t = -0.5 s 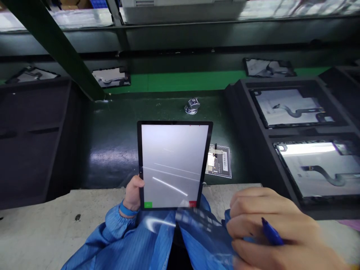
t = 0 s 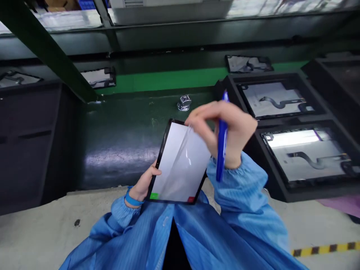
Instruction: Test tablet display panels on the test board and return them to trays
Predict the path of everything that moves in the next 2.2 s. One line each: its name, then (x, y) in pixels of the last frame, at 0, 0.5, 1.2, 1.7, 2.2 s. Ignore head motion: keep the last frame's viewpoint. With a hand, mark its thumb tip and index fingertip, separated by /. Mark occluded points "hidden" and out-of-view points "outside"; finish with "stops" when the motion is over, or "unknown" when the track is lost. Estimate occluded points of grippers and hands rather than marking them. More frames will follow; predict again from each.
tablet display panel: (180, 163) (173, 163) (178, 158) (178, 157) (173, 154)
blue pen: (222, 137) (220, 125) (206, 118) stops
clear protective film: (183, 156) (126, 137) (135, 141) (131, 137) (142, 133)
left hand: (159, 173)/(166, 162) (147, 159)/(161, 151) (144, 154)/(155, 147) (142, 163)/(132, 148) (144, 153)/(154, 148)
right hand: (201, 108)/(198, 119) (198, 117)/(191, 91) (190, 100)/(180, 102) (192, 103)/(181, 102) (190, 107)/(185, 100)

